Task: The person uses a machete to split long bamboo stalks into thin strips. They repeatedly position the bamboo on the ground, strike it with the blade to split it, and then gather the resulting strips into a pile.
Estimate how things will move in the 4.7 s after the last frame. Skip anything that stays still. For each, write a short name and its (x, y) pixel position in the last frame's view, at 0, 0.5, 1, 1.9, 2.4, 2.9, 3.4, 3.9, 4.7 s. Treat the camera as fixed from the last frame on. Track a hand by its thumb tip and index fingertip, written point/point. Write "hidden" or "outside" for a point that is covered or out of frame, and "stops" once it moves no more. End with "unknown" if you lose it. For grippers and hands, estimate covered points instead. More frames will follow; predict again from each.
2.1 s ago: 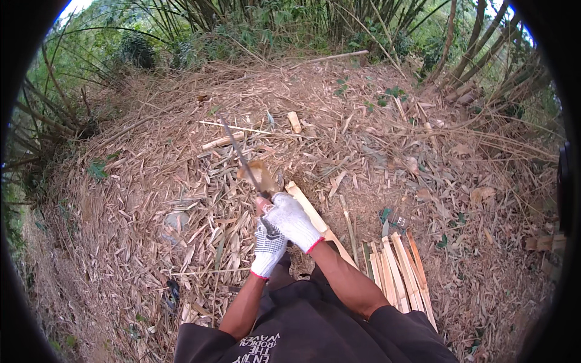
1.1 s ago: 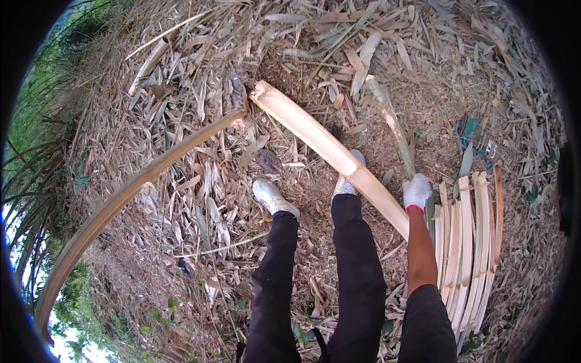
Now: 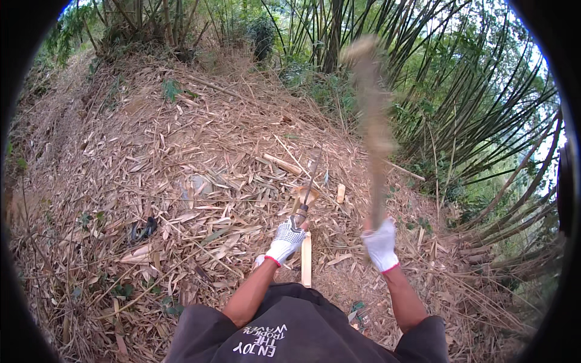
machete with wooden handle: (309, 189) (318, 205) (317, 204) (315, 200) (299, 213) (304, 216) (302, 212) (310, 206) (306, 209)
wooden club stick: (376, 145) (498, 212) (415, 145) (424, 166) (330, 221) (340, 196) (332, 221) (394, 171) (332, 218)
split bamboo strip with green back: (312, 195) (325, 200) (326, 197) (323, 201) (310, 215) (314, 206) (315, 197) (328, 191) (330, 189)
split pale bamboo strip: (302, 194) (314, 199) (315, 196) (312, 196) (302, 197) (305, 201) (304, 192) (317, 188) (319, 183)
left hand: (309, 224)/(300, 225) (318, 229)/(307, 227) (320, 227)/(308, 226) (313, 225)/(304, 220) (296, 233)/(285, 229) (297, 238)/(292, 234) (293, 233)/(292, 226) (302, 226)/(297, 225) (297, 224)/(292, 221)
right hand: (407, 222)/(419, 212) (446, 211)/(457, 198) (397, 222)/(408, 212) (378, 217)/(383, 213) (337, 256)/(340, 254) (345, 246)/(351, 244) (341, 243)/(348, 243) (355, 205)/(359, 203) (337, 234)/(341, 234)

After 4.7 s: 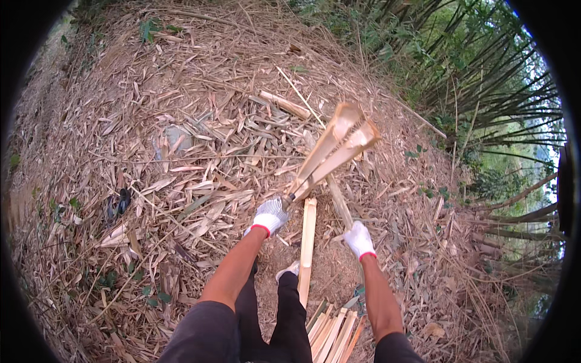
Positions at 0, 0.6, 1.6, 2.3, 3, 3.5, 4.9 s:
machete with wooden handle: (300, 187) (298, 190) (283, 212) hidden hidden hidden hidden
wooden club stick: (340, 201) (331, 195) (343, 270) (332, 286) stops
split bamboo strip with green back: (340, 159) (344, 156) (315, 166) (319, 202) (325, 244) (327, 257) (288, 263)
split pale bamboo strip: (324, 148) (327, 144) (296, 152) (318, 206) (337, 245) (342, 253) (265, 232)
left hand: (286, 212)/(279, 206) (286, 210)/(280, 206) (282, 229)/(277, 225) (291, 246)/(282, 232) (365, 308)/(379, 290) (367, 321)/(378, 302) (243, 258)/(223, 249)
right hand: (344, 231)/(349, 230) (338, 230)/(343, 229) (335, 294)/(340, 296) (353, 189)/(354, 192) (398, 275)/(395, 272) (409, 289)/(406, 282) (294, 340)/(312, 330)

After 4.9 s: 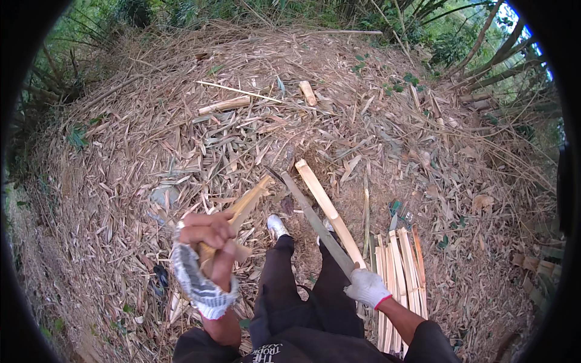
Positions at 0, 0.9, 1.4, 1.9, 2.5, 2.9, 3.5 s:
split bamboo strip with green back: (318, 225) (392, 302) (382, 300) (384, 290) stops
split pale bamboo strip: (238, 213) (358, 216) (439, 239) (391, 258) (365, 310) (370, 312) (381, 304)
left hand: (236, 240)/(216, 241) (388, 256)/(390, 240) (491, 265)/(498, 257) (512, 229)/(512, 224) (345, 219)/(335, 209) (281, 238)/(273, 231) (309, 265)/(303, 264)
right hand: (353, 285)/(364, 268) (414, 362)/(418, 356) (410, 349)/(412, 349) (392, 290)/(405, 277) (385, 331)/(387, 330) (387, 336)/(390, 335) (359, 276)/(362, 273)

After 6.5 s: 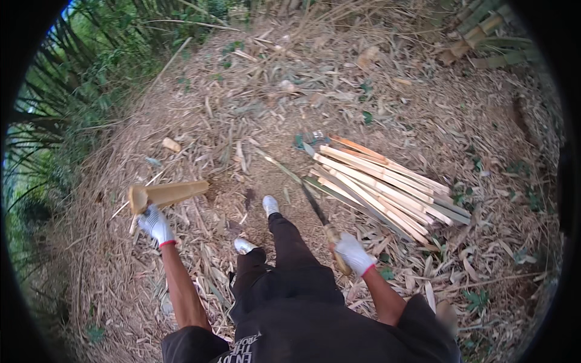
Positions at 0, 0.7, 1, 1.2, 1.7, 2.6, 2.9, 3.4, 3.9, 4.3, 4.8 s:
machete with wooden handle: (320, 215) (217, 157) (169, 169) (179, 155) (162, 165) (150, 178) (150, 177) (150, 179) (152, 179) (152, 178) (157, 181)
wide pale bamboo section: (168, 193) (185, 188) (184, 180) (183, 176) (183, 185) (187, 183) (187, 183) (187, 183) stops
left hand: (149, 201)/(145, 200) (171, 200)/(164, 198) (168, 187)/(163, 185) (165, 185)/(161, 182) (168, 195)/(163, 196) (170, 194)/(165, 194) (171, 194)/(167, 195) (172, 195)/(168, 194) (172, 195)/(168, 196) (172, 194)/(168, 194) (195, 213)/(173, 211)
right hand: (330, 247)/(335, 246) (251, 207)/(254, 191) (217, 210)/(209, 189) (220, 196)/(218, 179) (203, 195)/(199, 176) (190, 198)/(187, 185) (191, 199)/(188, 186) (192, 200)/(187, 186) (194, 201)/(189, 186) (194, 199)/(191, 186) (192, 204)/(197, 190)

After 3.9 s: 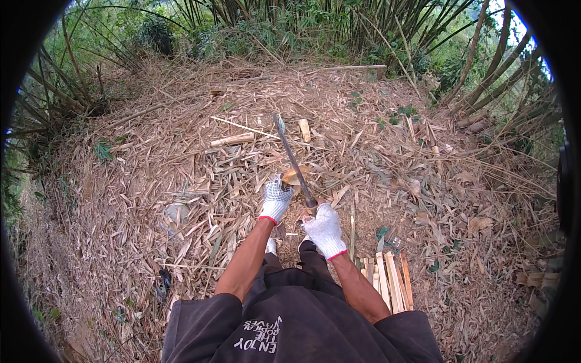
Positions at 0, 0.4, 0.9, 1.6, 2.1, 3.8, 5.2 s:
machete with wooden handle: (295, 167) (296, 167) (297, 173) (290, 180) (291, 179) hidden (277, 169)
wooden club stick: (352, 231) (352, 231) (352, 231) hidden hidden (355, 227) (389, 152)
wide pale bamboo section: (294, 176) (295, 176) (296, 182) (283, 189) (283, 183) (262, 182) (275, 175)
left hand: (288, 185)/(284, 180) (289, 184)/(286, 180) (289, 214)/(277, 195) (315, 239)/(297, 216) (312, 228)/(291, 215) (264, 232)/(248, 220) (298, 218)/(281, 203)
right hand: (306, 216)/(313, 204) (307, 215)/(314, 205) (302, 216)/(314, 211) (307, 197)/(315, 194) (299, 183)/(299, 176) (349, 256)/(352, 256) (381, 226)/(391, 214)

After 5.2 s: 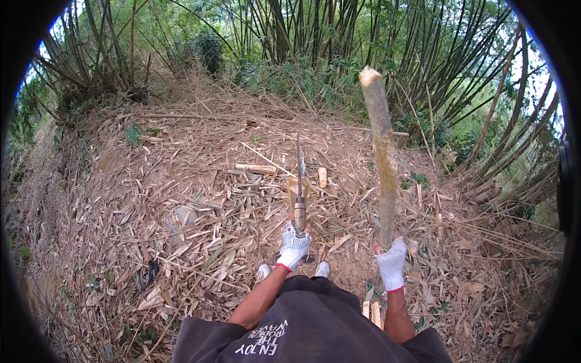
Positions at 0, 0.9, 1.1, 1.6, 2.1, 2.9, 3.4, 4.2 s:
machete with wooden handle: (300, 186) (305, 186) (305, 187) (308, 188) (307, 189) (301, 191) (304, 177) (294, 199)
wooden club stick: (386, 163) (335, 182) (333, 157) (335, 177) (332, 153) (328, 168) (323, 123) (375, 113)
left hand: (307, 230)/(295, 216) (308, 230)/(298, 220) (306, 228)/(296, 217) (310, 230)/(299, 221) (307, 229)/(298, 222) (301, 219)/(292, 211) (301, 207)/(295, 205) (291, 223)/(288, 221)
right hand: (376, 243)/(386, 235) (372, 225)/(379, 218) (368, 217)/(377, 209) (372, 219)/(377, 213) (373, 212)/(377, 206) (357, 210)/(361, 206) (363, 194)/(371, 185) (364, 186)/(372, 179)

